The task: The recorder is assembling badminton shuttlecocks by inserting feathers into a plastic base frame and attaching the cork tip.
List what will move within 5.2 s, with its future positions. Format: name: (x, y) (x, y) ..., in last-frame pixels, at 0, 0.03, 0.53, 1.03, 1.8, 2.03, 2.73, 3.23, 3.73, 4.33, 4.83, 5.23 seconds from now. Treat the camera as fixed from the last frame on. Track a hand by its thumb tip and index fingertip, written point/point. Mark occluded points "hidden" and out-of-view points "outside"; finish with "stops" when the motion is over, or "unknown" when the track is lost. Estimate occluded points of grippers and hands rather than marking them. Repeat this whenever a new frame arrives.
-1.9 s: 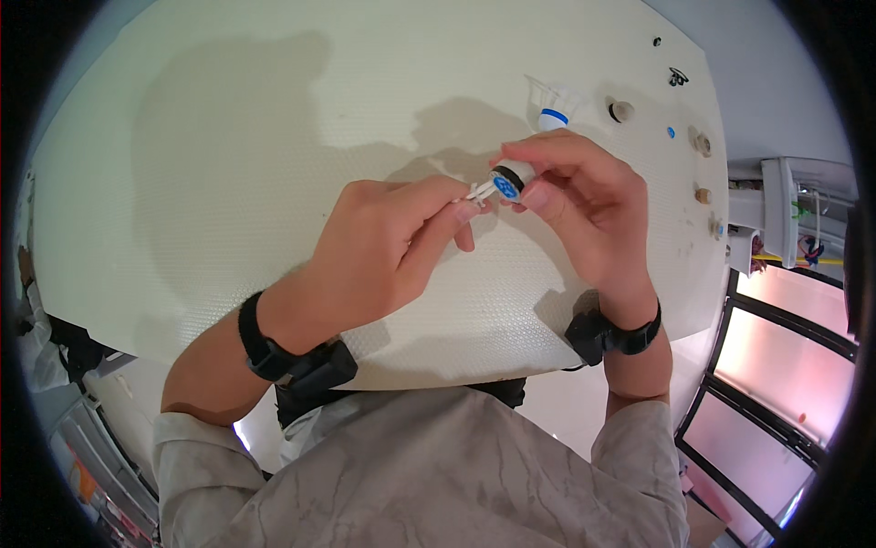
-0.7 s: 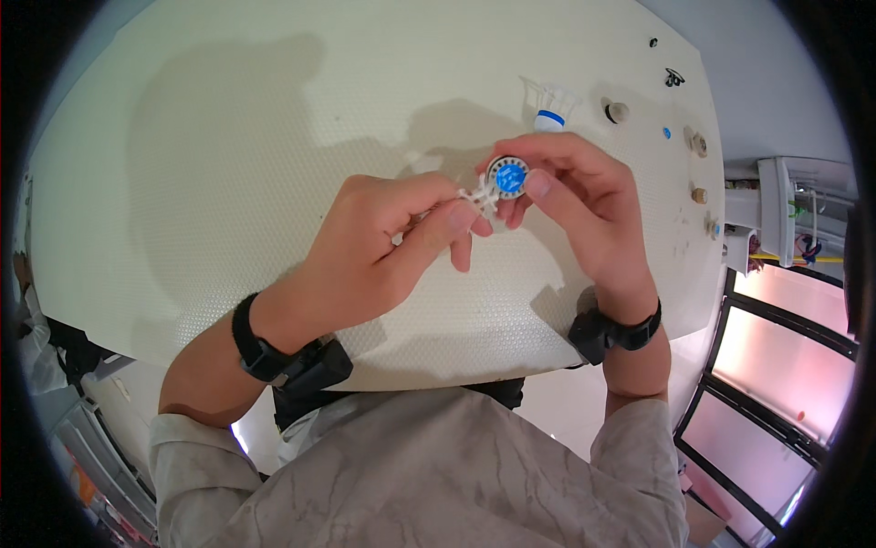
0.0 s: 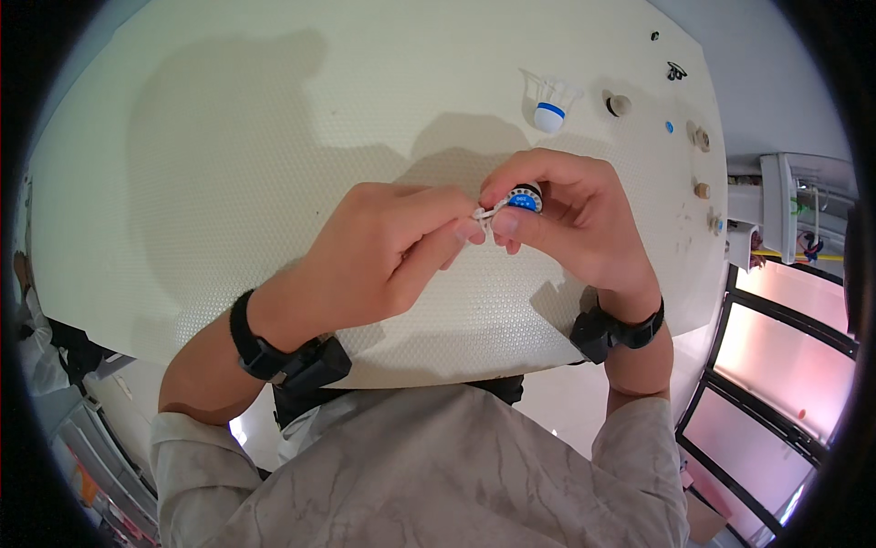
black-banded shuttlecock with a few feathers: (517, 201) (518, 203) (512, 207) (524, 208) (516, 204) (514, 200) (507, 208) (514, 192) (526, 190) (597, 125) (516, 186) (517, 204)
left hand: (457, 226)/(467, 233) (458, 227)/(467, 234) (464, 234)/(465, 246) (468, 241)/(470, 249) (462, 237)/(463, 240) (465, 234)/(464, 240) (465, 238)/(465, 239) (476, 216)/(473, 216) (497, 220)/(495, 219) (493, 198)/(496, 174) (465, 189)/(469, 200) (465, 200)/(468, 213)
right hand: (500, 218)/(487, 197) (500, 218)/(488, 198) (497, 223)/(485, 206) (505, 228)/(496, 207) (492, 217)/(489, 206) (492, 215)/(487, 202) (489, 224)/(481, 210) (497, 203)/(491, 192) (510, 198)/(505, 183) (603, 107)/(595, 101) (497, 194)/(494, 154) (489, 224)/(486, 175)

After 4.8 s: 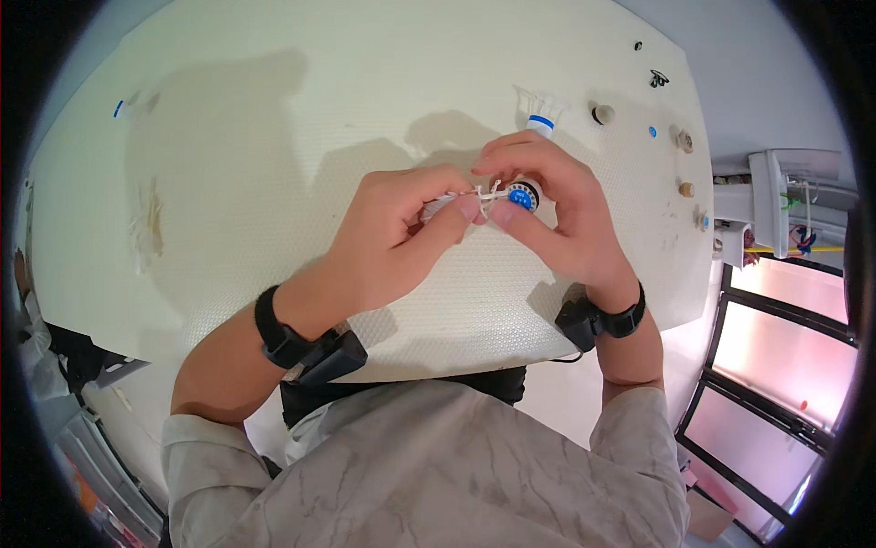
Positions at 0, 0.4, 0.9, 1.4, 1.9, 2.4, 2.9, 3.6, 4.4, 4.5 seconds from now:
black-banded shuttlecock with a few feathers: (509, 196) (512, 212) (482, 211) (474, 201) (491, 200) (483, 197) (483, 185) (470, 200) (661, 126) (656, 138)
left hand: (464, 200)/(467, 210) (464, 210)/(467, 222) (461, 208)/(453, 229) (462, 213)/(463, 214) (475, 219)/(480, 177) (467, 207)/(466, 191) (458, 194)/(458, 186) (456, 195)/(446, 202) (365, 153)/(374, 95) (214, 148)/(190, 90)
right hand: (492, 203)/(489, 168) (487, 231)/(483, 187) (492, 220)/(492, 195) (502, 205)/(506, 192) (497, 201)/(499, 185) (497, 198)/(499, 179) (483, 200)/(493, 187) (477, 194)/(484, 182) (644, 109)/(649, 102) (639, 100)/(645, 91)

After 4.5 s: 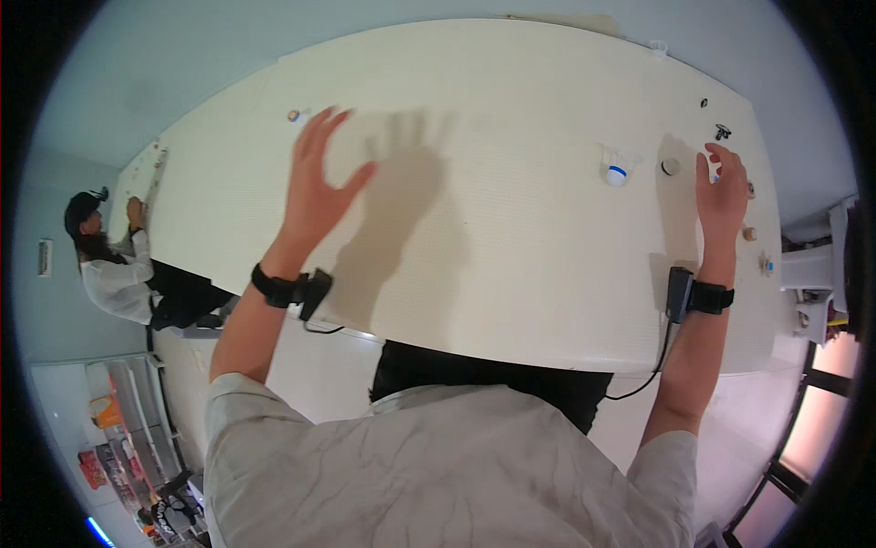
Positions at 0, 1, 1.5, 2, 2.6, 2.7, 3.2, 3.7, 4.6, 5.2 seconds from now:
white cork tip with blue band: (616, 174) (616, 174) (619, 174) (626, 163) (598, 163) (582, 189) (560, 276) (567, 253) (565, 259) (617, 87)
white plastic shuttlecock frame: (623, 159) (623, 159) (620, 158) (630, 148) (622, 150) (606, 173) (659, 151) (580, 222) (563, 228) (612, 75)
white cork tip with blue band: (293, 116) (293, 116) (352, 122) (429, 135) (495, 146) (506, 149) (563, 163) stops
white plastic shuttlecock frame: (304, 116) (304, 116) (372, 125) (453, 142) (514, 163) (525, 167) (583, 193) stops
left hand: (371, 165)/(357, 118) (410, 126)/(392, 75) (309, 117)/(305, 105) (458, 129)/(458, 132) (595, 187)/(589, 157) (589, 207)/(581, 177) (555, 314)/(572, 299) (564, 278)/(585, 258) (572, 272)/(587, 261) (567, 287)/(588, 284)
right hand: (703, 151)/(708, 143) (645, 147)/(647, 130) (610, 175)/(615, 144) (624, 163)/(626, 132) (612, 171)/(618, 144) (604, 191)/(608, 170) (677, 171)/(663, 163) (613, 256)/(597, 241) (593, 276)/(586, 257) (658, 169)/(669, 135)

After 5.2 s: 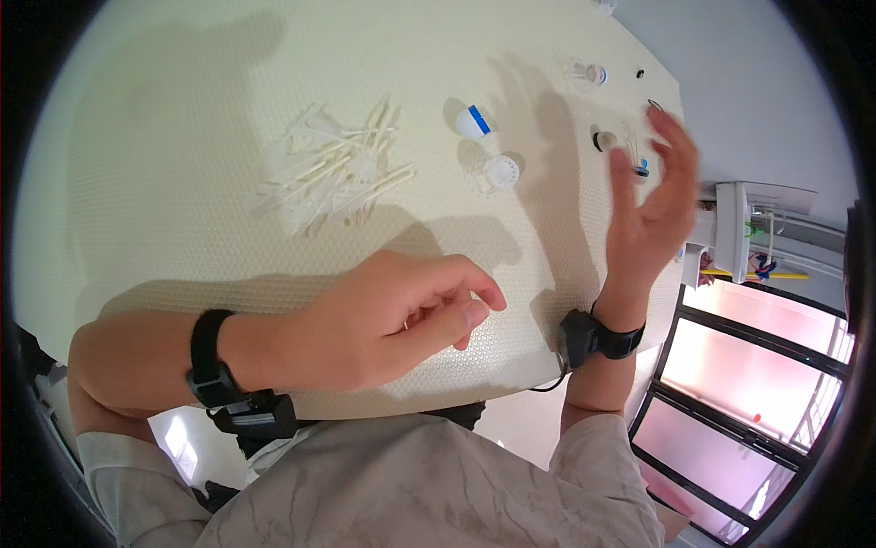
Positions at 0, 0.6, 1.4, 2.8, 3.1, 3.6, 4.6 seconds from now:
white cork tip with blue band: (472, 122) (472, 122) (482, 145) (436, 274) (447, 245) (445, 254) hidden
white plastic shuttlecock frame: (497, 173) (558, 161) (515, 165) (566, 267) (533, 232) (493, 263) (487, 313)
left hand: (467, 314)/(493, 301) (468, 321)/(483, 318) (471, 312)/(485, 305) (459, 291)/(483, 240) (469, 250)/(486, 236) (425, 142)/(490, 256) (506, 299)/(472, 320)
right hand: (604, 150)/(637, 116) (543, 176)/(572, 119) (517, 169)/(513, 133) (521, 284)/(552, 184) (514, 260)/(533, 218) (488, 276)/(488, 256) (496, 332)/(491, 299)

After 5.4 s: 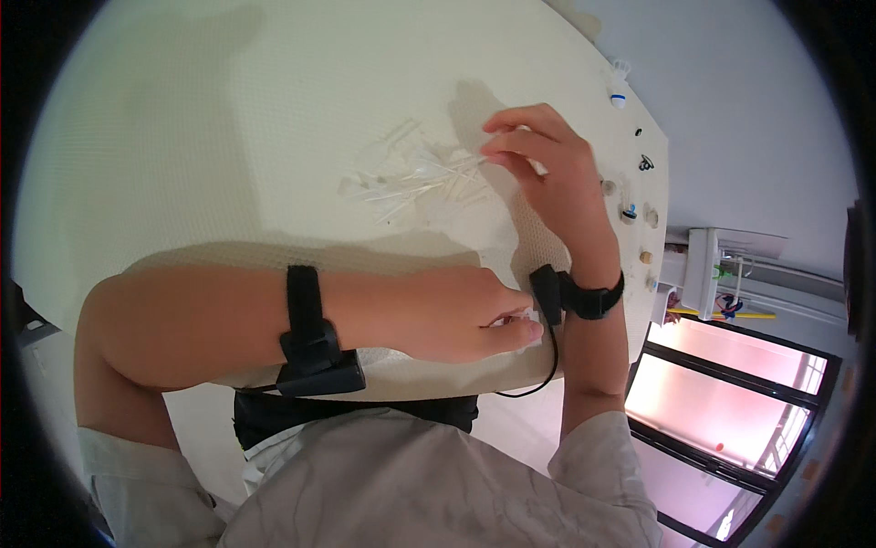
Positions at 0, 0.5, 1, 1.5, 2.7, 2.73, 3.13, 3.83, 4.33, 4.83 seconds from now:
white cork tip with blue band: hidden (504, 306) (495, 294) (487, 281) (484, 288) (483, 289) (477, 289) (463, 308) stops
white plastic shuttlecock frame: (515, 319) (526, 290) (512, 270) (511, 268) (511, 276) (510, 276) (505, 277) (492, 302) (491, 305) (491, 312)
white feather: (479, 160) (543, 158) (568, 204) (554, 212) (556, 224) (554, 220) (562, 215) (556, 247) (558, 250) (545, 255)
left hand: (534, 326)/(495, 324) (546, 316)/(523, 294) (524, 307)/(532, 260) (527, 300)/(533, 249) (499, 317)/(530, 243) (495, 318)/(527, 245) (493, 318)/(525, 270) (514, 347)/(503, 321) (512, 355)/(506, 328) (523, 358)/(524, 311)
right hand: (497, 150)/(491, 143) (531, 168)/(532, 159) (546, 219)/(559, 204) (526, 228)/(541, 214) (542, 234)/(552, 211) (541, 233)/(551, 208) (550, 222)/(566, 197) (545, 253)/(558, 231) (545, 258)/(558, 234) (532, 267)/(546, 238)

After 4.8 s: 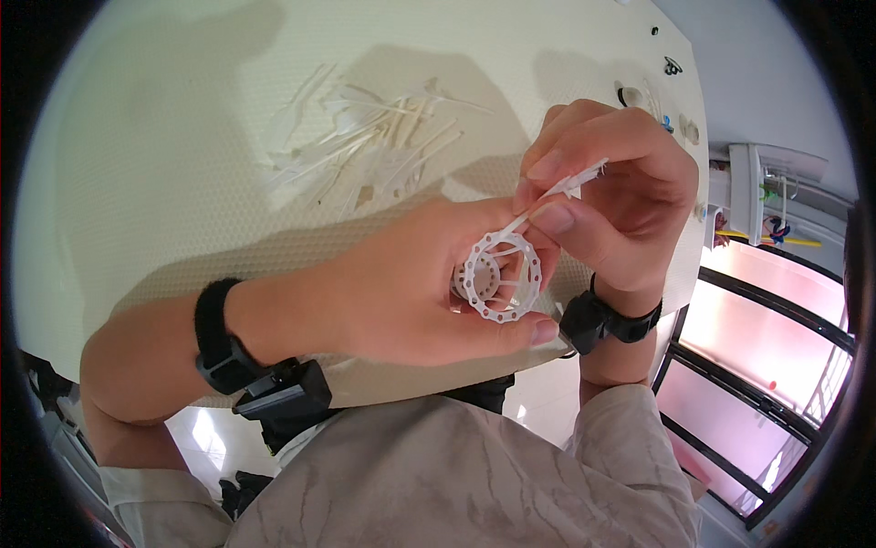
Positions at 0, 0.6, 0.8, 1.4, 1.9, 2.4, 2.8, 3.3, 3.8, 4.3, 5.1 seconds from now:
white cork tip with blue band: (460, 284) (454, 286) (455, 286) (456, 286) hidden hidden hidden (453, 240) hidden hidden (463, 249)
white plastic shuttlecock frame: (498, 277) (494, 281) (495, 281) (493, 283) (485, 278) (491, 311) (491, 267) (476, 219) (481, 217) (489, 223) (493, 232)
white feather: (554, 192) (535, 214) (536, 220) (526, 229) (507, 223) (530, 286) (504, 222) (468, 166) (474, 162) (485, 166) (497, 181)
white feather: (449, 99) (449, 99) (449, 99) (449, 99) (449, 99) (449, 99) (529, 65) (580, 69) (579, 132) (571, 130) (559, 134)
left hand: (544, 335)/(543, 269) (536, 342)/(528, 293) (537, 342)/(529, 281) (543, 341)/(536, 274) (531, 339)/(524, 279) (521, 350)/(500, 308) (531, 313)/(505, 281) (525, 246)/(507, 236) (533, 248)/(509, 221) (534, 252)/(518, 219) (536, 262)/(524, 220)
right hand: (537, 212)/(551, 168) (535, 230)/(537, 196) (528, 235)/(537, 207) (530, 238)/(533, 216) (511, 238)/(515, 217) (512, 102)/(515, 85) (518, 83)/(507, 69) (540, 102)/(528, 81) (521, 163)/(534, 146) (518, 163)/(524, 140) (521, 170)/(530, 150)

